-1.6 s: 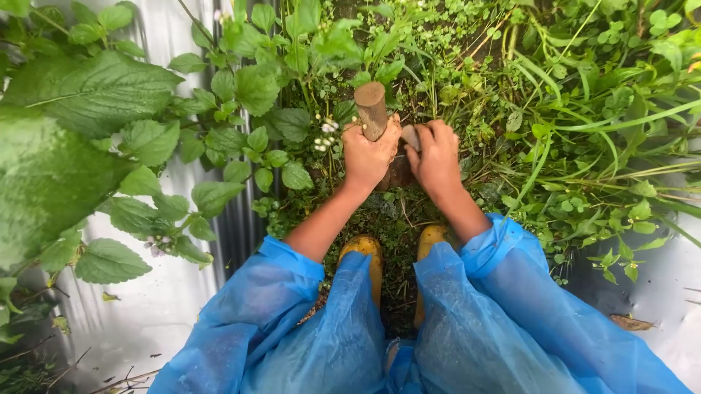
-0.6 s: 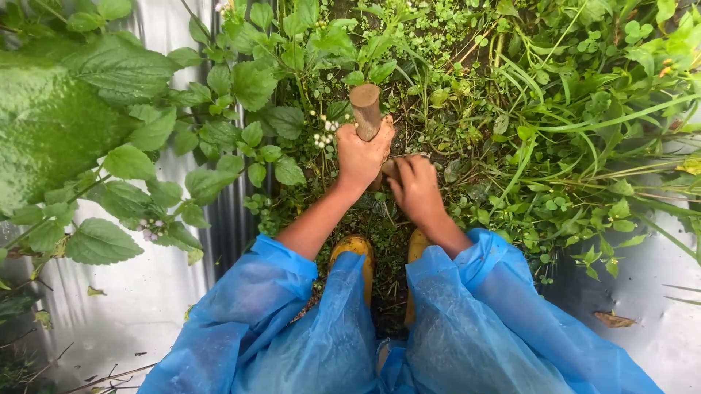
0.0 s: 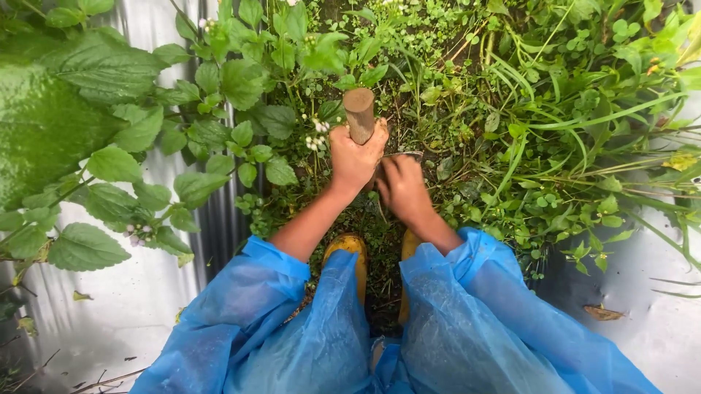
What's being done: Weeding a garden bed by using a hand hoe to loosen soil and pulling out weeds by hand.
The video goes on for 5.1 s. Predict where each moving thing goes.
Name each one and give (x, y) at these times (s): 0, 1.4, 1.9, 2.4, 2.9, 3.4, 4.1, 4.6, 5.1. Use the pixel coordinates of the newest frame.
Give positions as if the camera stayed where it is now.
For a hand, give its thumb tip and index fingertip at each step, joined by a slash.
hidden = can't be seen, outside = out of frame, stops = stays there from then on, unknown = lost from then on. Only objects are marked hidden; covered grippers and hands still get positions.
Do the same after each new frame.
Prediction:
rectangular sharpening stone: (386, 172) hidden hidden (401, 128) (411, 133) (401, 142) (423, 120) (434, 122) (393, 146)
left hand: (382, 120)/(378, 147) (387, 133)/(381, 155) (384, 127)/(379, 150) (379, 127)/(374, 150) (383, 120)/(378, 144) (380, 118)/(375, 144) (390, 125)/(370, 155) (385, 125)/(373, 154) (378, 117)/(373, 142)
right hand: (378, 179)/(382, 162) (377, 169)/(384, 154) (388, 152)/(390, 139) (401, 136)/(408, 122) (411, 141)/(418, 126) (397, 149)/(403, 136) (420, 129)/(430, 116) (429, 132)/(445, 114) (392, 155)/(399, 140)

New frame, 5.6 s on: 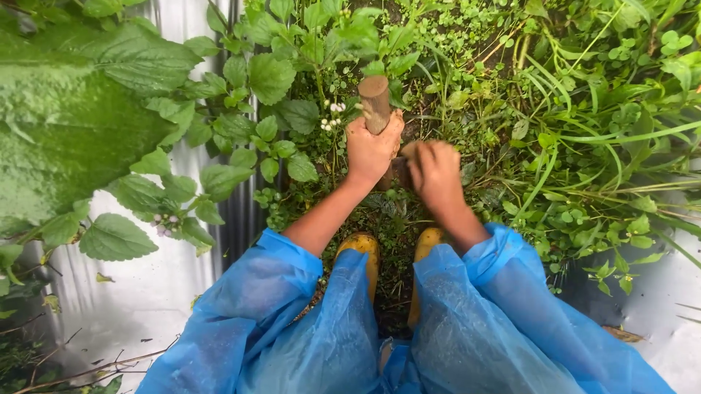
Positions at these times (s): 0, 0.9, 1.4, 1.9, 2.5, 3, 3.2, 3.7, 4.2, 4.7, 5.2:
wooden-handled hand hoe: (377, 120) (373, 110) (375, 109) (373, 108) (377, 117) (391, 126) (401, 134) (402, 137) (401, 137) (397, 138) (395, 135)
rectangular sharpening stone: (411, 150) (425, 144) (424, 158) (414, 168) (440, 131) (421, 147) (439, 129) hidden hidden hidden hidden
left hand: (397, 105)/(396, 133) (380, 107)/(382, 125) (387, 101)/(383, 118) (379, 113)/(383, 128) (400, 112)/(399, 128) (413, 117)/(401, 148) (421, 122)/(410, 153) (419, 131)/(412, 151) stops
right hand: (409, 160)/(414, 147) (424, 156)/(433, 135) (421, 166)/(428, 151) (414, 176)/(420, 162) (439, 140)/(447, 125) (419, 156)/(427, 138) (437, 141)/(448, 120) (412, 155)/(409, 146) (407, 171)/(408, 160) (426, 143)/(427, 126) (408, 169)/(410, 153)

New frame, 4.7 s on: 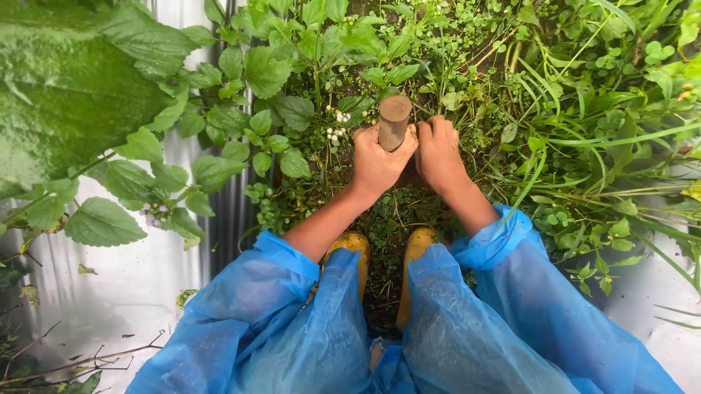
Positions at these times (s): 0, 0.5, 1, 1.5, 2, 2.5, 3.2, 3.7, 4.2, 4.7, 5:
wooden-handled hand hoe: (391, 136) (389, 132) (391, 129) (389, 128) (386, 126) (382, 125) (381, 125) (382, 127) (379, 129) (381, 145) (397, 211)
rectangular sharpening stone: hidden hidden hidden (423, 130) (414, 139) hidden hidden hidden (413, 131) (467, 171) (531, 187)
left hand: (411, 128)/(399, 153) (410, 125)/(401, 149) (413, 126)/(400, 150) (411, 121)/(400, 150) (405, 122)/(400, 147) (405, 120)/(398, 144) (404, 119)/(395, 148) (407, 123)/(396, 150) (401, 120)/(394, 147) (403, 126)/(401, 144) (432, 233)/(413, 239)
right hand: (419, 143)/(420, 126) (400, 168)/(403, 153) (411, 152)/(418, 140) (424, 139)/(432, 124) (412, 147)/(422, 132) (396, 169)/(406, 147) (399, 163)/(407, 144) (391, 173)/(398, 155) (413, 143)/(425, 122) (488, 163)/(467, 154) (561, 177)/(533, 161)

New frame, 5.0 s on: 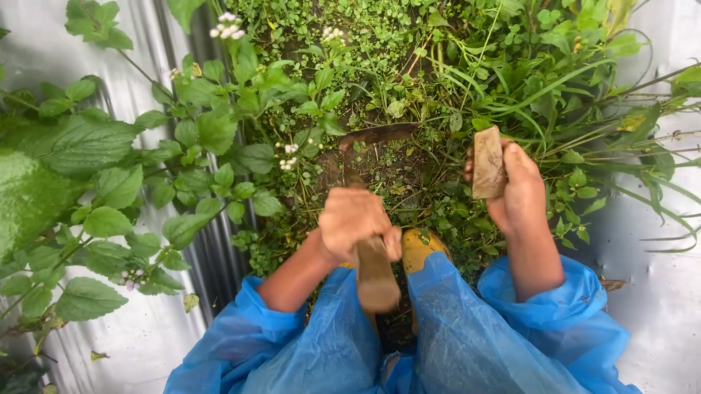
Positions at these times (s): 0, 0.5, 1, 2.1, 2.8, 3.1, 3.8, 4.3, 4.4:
wooden-handled hand hoe: (364, 219) (376, 211) (374, 205) (372, 212) (368, 208) (358, 205) (366, 206) (343, 200) (348, 200)
rectangular sharpening stone: (489, 163) (446, 133) (429, 156) (417, 164) (384, 164) (404, 169) (373, 160) (389, 148) (401, 119)
left hand: (398, 229)/(386, 240) (424, 293)/(408, 280) (407, 262)/(404, 263) (414, 263)/(404, 268) (411, 254)/(399, 259) (401, 242)/(389, 248) (409, 263)/(402, 259) (383, 226)/(371, 236) (389, 241)/(378, 246)
right hand: (510, 146)/(482, 140) (450, 133)/(433, 121) (434, 161)/(419, 153) (424, 165)/(411, 158) (389, 160)/(378, 156) (399, 147)/(387, 147) (377, 161)/(366, 151) (392, 151)/(380, 139) (404, 123)/(397, 111)

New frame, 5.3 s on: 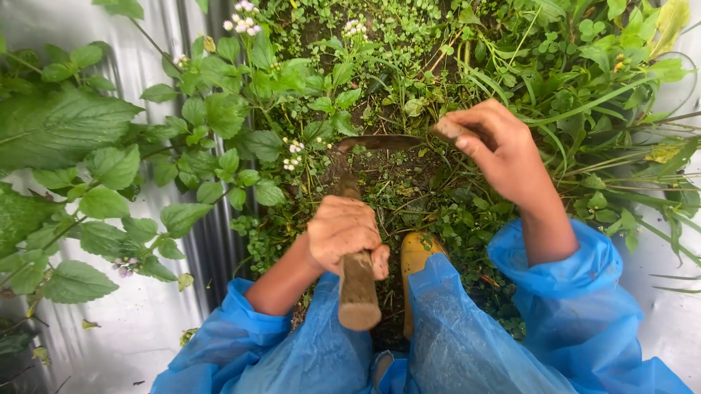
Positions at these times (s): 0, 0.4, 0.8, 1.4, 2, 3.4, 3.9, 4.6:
wooden-handled hand hoe: (350, 199) (357, 212) (401, 224) (645, 301) (623, 259) (396, 199) (407, 195) (410, 179)
rectangular sharpening stone: (450, 132) (424, 144) (494, 196) outside outside hidden hidden hidden
left hand: (385, 252)/(376, 252) (397, 266)/(386, 270) (439, 274)/(414, 279) (656, 347)/(617, 337) (597, 328)/(583, 321) (353, 170)/(339, 114) (343, 148)/(346, 124) (341, 146)/(335, 143)
right hand: (457, 137)/(450, 122) (431, 147)/(422, 135) (524, 181)/(499, 162) outside (651, 305)/(655, 297) (394, 218)/(388, 198) (403, 218)/(395, 198) (407, 206)/(407, 186)

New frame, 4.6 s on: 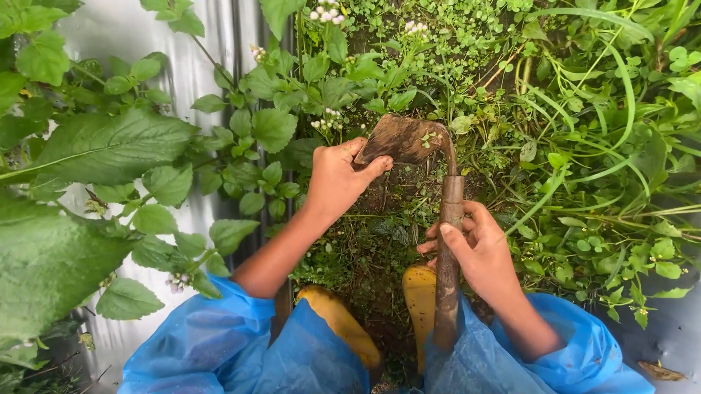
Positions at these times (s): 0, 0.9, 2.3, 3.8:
wooden-handled hand hoe: (451, 202) (535, 194) outside (433, 379)
left hand: (382, 163)/(376, 159) (448, 144)/(439, 151) (408, 370)/(420, 359) (373, 387)/(378, 374)
right hand: (446, 229)/(446, 207) (522, 220)/(527, 205) outside outside/(434, 389)

